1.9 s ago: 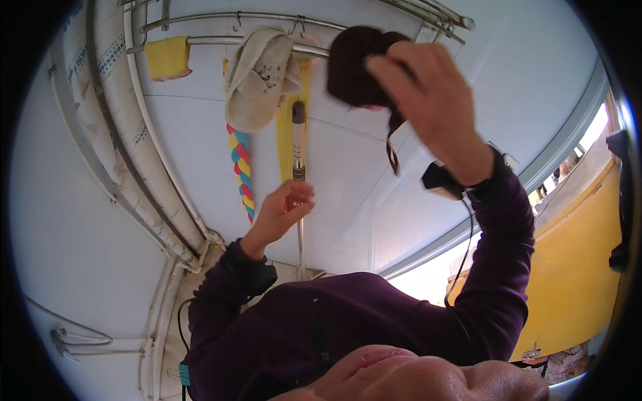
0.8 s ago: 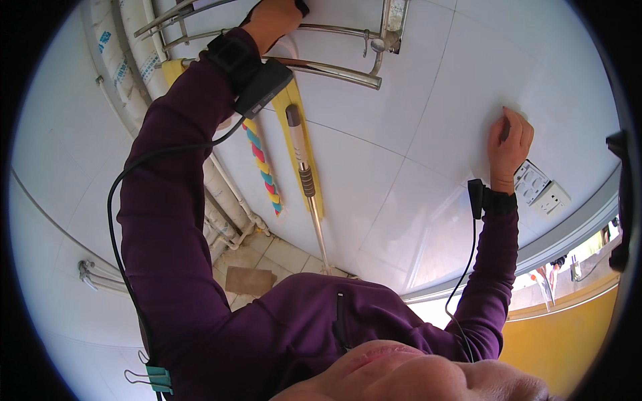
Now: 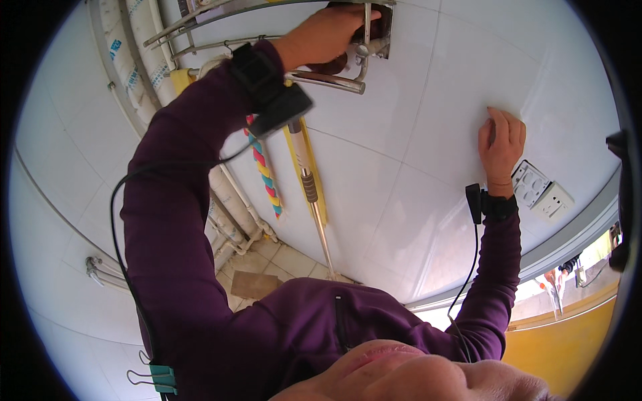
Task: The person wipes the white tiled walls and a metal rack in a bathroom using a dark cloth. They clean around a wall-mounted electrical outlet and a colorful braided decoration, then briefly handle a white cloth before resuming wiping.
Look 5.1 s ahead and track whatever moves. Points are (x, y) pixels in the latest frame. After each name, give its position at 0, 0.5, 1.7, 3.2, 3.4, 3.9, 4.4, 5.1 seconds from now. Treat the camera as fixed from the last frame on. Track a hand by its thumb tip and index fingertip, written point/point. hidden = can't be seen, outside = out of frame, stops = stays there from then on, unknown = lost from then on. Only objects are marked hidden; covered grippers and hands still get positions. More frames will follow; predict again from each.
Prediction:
dark brown cloth: (346, 48) (342, 31) (287, 39) (265, 215) (234, 179) (223, 158) (370, 44) (329, 45)
left hand: (346, 36)/(370, 17) (310, 29)/(346, 23) (279, 32)/(299, 27) (244, 187)/(251, 183) (225, 164)/(231, 163) (196, 118)/(203, 107) (353, 43)/(357, 38) (314, 46)/(329, 34)
right hand: (492, 120)/(492, 108) (494, 124)/(492, 110) (492, 127)/(490, 112) (395, 141)/(390, 130) (425, 130)/(422, 125) (467, 118)/(464, 111) (477, 110)/(479, 106) (522, 124)/(524, 119)

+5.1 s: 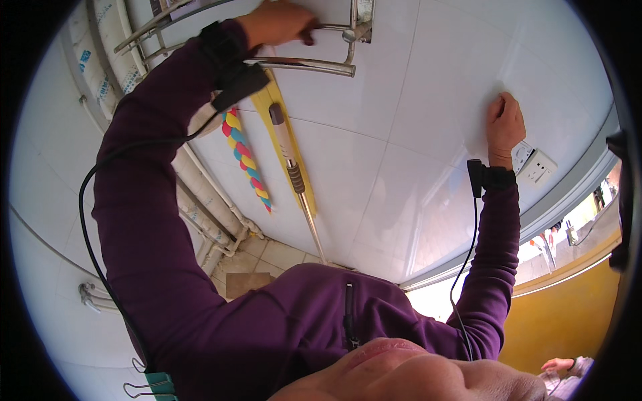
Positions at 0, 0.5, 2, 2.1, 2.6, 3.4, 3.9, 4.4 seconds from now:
dark brown cloth: (306, 33) (251, 36) (234, 38) (253, 36) (298, 38) (350, 82) (296, 71) (306, 82)
long yellow scrub strip: (275, 120) (275, 120) (221, 144) (232, 158) stops
left hand: (290, 35)/(305, 23) (238, 36)/(251, 24) (227, 42)/(230, 33) (234, 40)/(237, 31) (280, 34)/(281, 30) (335, 31)/(342, 17) (324, 27)/(346, 10) (328, 29)/(335, 6)
right hand: (501, 98)/(503, 93) (505, 101)/(505, 96) (505, 103)/(506, 96) (504, 103)/(505, 96) (498, 102)/(499, 94) (490, 104)/(492, 95) (490, 104)/(491, 98) (488, 107)/(489, 101)

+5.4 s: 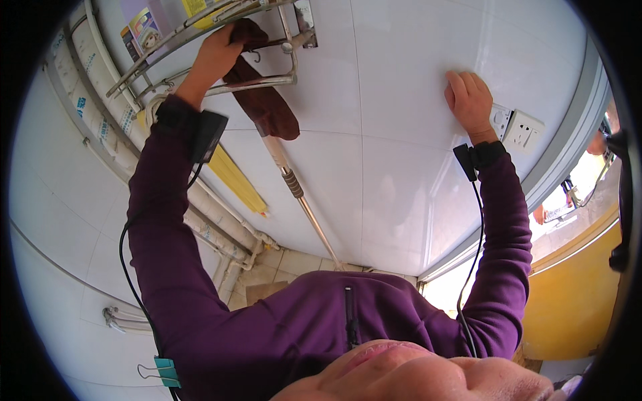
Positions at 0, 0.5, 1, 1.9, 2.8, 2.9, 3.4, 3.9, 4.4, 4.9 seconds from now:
dark brown cloth: (256, 92) (294, 171) (364, 87) (364, 77) (302, 71) (302, 73) (263, 119) (293, 124) (382, 151) (306, 76)
left hand: (243, 39)/(243, 28) (289, 185)/(278, 129) (303, 144)/(309, 113) (279, 187)/(285, 181) (310, 167)/(313, 162) (309, 168)/(312, 164) (277, 171)/(280, 166) (307, 170)/(312, 165) (243, 208)/(246, 205) (254, 208)/(256, 206)
right hand: (453, 83)/(451, 75) (386, 170)/(391, 126) (386, 47)/(383, 26) (368, 35)/(346, 8) (219, 88)/(222, 85) (226, 87)/(229, 84) (233, 91)/(250, 84) (271, 86)/(270, 74) (397, 89)/(389, 82) (285, 35)/(305, 25)

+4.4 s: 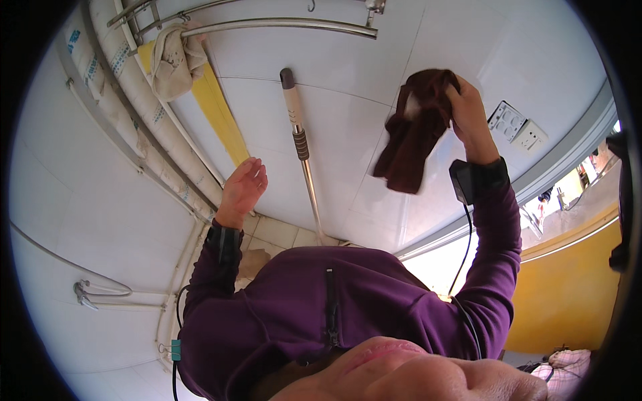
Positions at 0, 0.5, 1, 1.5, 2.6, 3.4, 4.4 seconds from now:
dark brown cloth: (417, 125) (362, 36) (384, 41) (372, 13) (363, 37) (375, 25) (370, 28)
left hand: (249, 163)/(253, 160) (263, 165)/(266, 163) (240, 177)/(243, 173) (206, 187)/(212, 183) (207, 195)/(212, 190) (202, 199)/(207, 193) (182, 249)/(184, 243)
right hand: (446, 74)/(437, 66) outside outside outside outside outside outside

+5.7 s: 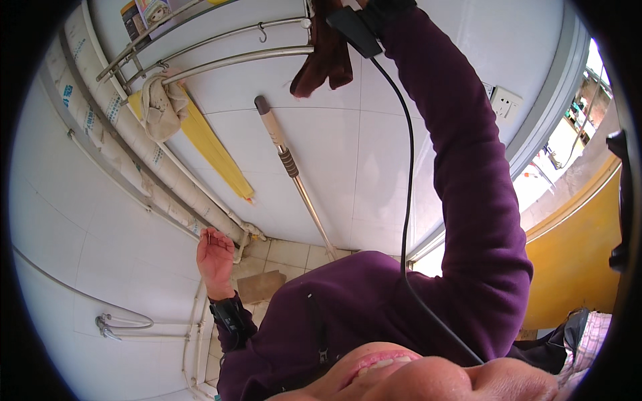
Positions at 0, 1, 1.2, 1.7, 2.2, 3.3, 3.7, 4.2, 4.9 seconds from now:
dark brown cloth: (325, 52) (322, 32) (330, 43) (319, 44) (315, 43) (346, 18) (347, 24) (371, 47) (385, 203)
left hand: (202, 238)/(203, 231) (171, 261)/(173, 254) (168, 250)/(169, 243) (186, 236)/(185, 230) (199, 206)/(201, 201) (185, 228)/(186, 223) (172, 267)/(171, 260) (172, 255)/(172, 249) (273, 196)/(280, 193)
right hand: outside outside outside outside outside outside outside outside (387, 199)/(384, 198)

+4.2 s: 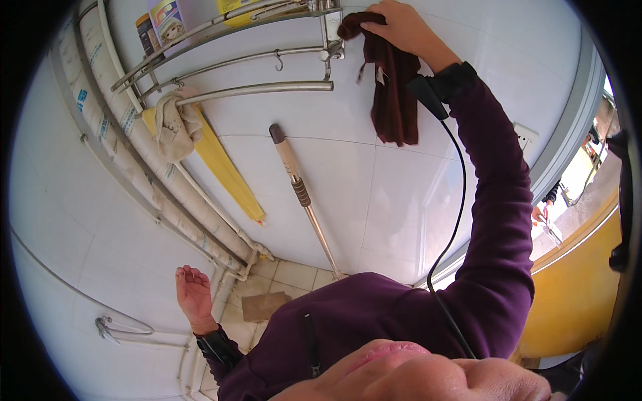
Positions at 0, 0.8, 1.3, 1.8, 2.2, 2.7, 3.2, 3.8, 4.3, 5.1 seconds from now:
dark brown cloth: (389, 80) (395, 239) (403, 249) (407, 245) (408, 247) (414, 246) (412, 248) stops
left hand: (179, 276)/(180, 269) (283, 226)/(291, 224) (310, 232)/(316, 230) (314, 237)/(320, 234) (318, 240)/(324, 237) (324, 244)/(330, 242) (330, 244)/(336, 243) (326, 249)/(332, 246) stops
right hand: (368, 24)/(366, 11) (398, 235)/(395, 234) (408, 246)/(405, 241) (412, 247)/(409, 243) (413, 248)/(410, 243) (421, 249)/(416, 245) (417, 253)/(414, 246) stops

